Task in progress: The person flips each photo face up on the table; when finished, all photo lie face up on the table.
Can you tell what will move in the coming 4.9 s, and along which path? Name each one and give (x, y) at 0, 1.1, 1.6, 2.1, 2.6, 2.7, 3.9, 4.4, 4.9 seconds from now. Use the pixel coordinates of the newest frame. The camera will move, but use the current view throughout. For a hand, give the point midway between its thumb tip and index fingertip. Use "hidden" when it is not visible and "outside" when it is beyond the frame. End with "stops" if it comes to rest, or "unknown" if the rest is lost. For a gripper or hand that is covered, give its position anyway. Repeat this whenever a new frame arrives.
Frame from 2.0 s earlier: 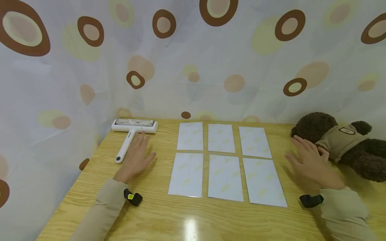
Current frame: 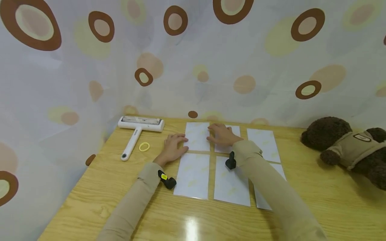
pink flower photo: (197, 137) (198, 137) (197, 136) (198, 137) (198, 137) (198, 136) (193, 127) (193, 128) (194, 130)
left hand: (193, 143) (193, 143) (192, 144) (192, 144) (191, 141) (191, 140) (191, 126) (196, 128) (196, 135)
right hand: (211, 133) (201, 130) (202, 130) (202, 131) (204, 130) (204, 129) (193, 119) (197, 116) (202, 122)

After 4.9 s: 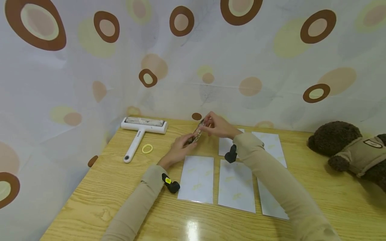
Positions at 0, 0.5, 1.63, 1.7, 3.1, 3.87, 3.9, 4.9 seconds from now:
pink flower photo: (198, 132) (201, 132) (202, 139) stops
red desert photo: (227, 143) (227, 143) (227, 143) (227, 143) (227, 143) (236, 140) stops
left hand: (200, 138) (200, 142) (199, 146) (199, 146) (229, 145) (229, 143) (229, 143) (238, 128)
right hand: (207, 125) (211, 129) (212, 138) (212, 138) (241, 134) (241, 132) (241, 132) (234, 124)

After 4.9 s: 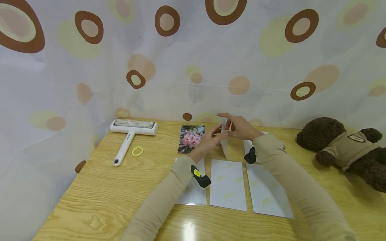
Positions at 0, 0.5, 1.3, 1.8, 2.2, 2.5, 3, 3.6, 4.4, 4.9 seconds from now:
red desert photo: (224, 137) (230, 133) (233, 133) (231, 139) (227, 141) (224, 141) stops
sunset reeds photo: (249, 145) (249, 145) (249, 145) (249, 145) (249, 145) (249, 145) (249, 145) (249, 145) (278, 152) (283, 146)
left hand: (228, 127) (233, 130) (236, 139) (234, 146) (228, 147) (226, 147) (229, 144) (255, 149) (259, 156) (255, 145)
right hand: (225, 123) (230, 117) (236, 126) (238, 132) (234, 135) (231, 136) (236, 136) (259, 136) (263, 138) (269, 134)

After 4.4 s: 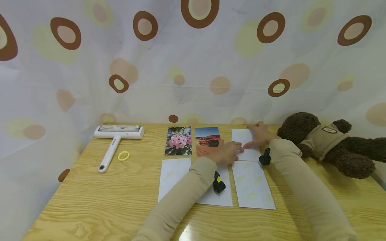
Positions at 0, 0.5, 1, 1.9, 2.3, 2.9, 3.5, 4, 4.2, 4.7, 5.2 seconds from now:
sunset reeds photo: (246, 145) (247, 140) (244, 140) (244, 138) (245, 137) (245, 139) (243, 142) stops
left hand: (243, 153) (239, 143) (241, 137) (250, 137) (250, 140) (246, 147) (244, 150) (242, 149) (242, 148) (234, 147) (215, 155)
right hand: (247, 136) (252, 131) (246, 128) (248, 123) (252, 121) (250, 132) (249, 137) (246, 139) (246, 138) (238, 137) (217, 147)

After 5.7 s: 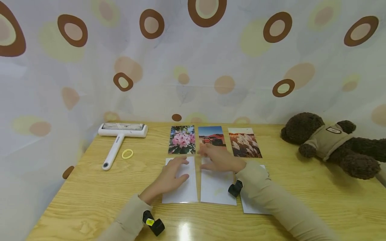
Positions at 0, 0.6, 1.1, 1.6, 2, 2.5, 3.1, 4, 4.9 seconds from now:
autumn maple leaf photo: (182, 181) (182, 181) (181, 181) (181, 181) (180, 180) (180, 179) (179, 178) (173, 176) (181, 176)
left hand: (193, 167) (178, 180) (178, 183) (179, 183) (177, 180) (177, 182) (172, 172) (171, 161) (184, 180)
right hand: (203, 158) (192, 166) (192, 167) (194, 167) (191, 164) (191, 165) (192, 164) (176, 164) (189, 169)

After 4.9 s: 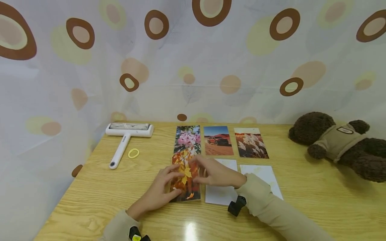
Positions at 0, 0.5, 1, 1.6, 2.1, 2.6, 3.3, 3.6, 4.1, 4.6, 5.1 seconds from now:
left hand: (189, 180) (187, 182) (186, 184) (191, 178) (207, 174) (216, 179) (217, 182) (215, 171) (216, 167) (219, 163) (225, 169)
right hand: (194, 169) (197, 171) (196, 174) (213, 171) (227, 167) (232, 166) (232, 167) (233, 164) (231, 158) (221, 161) (227, 156)

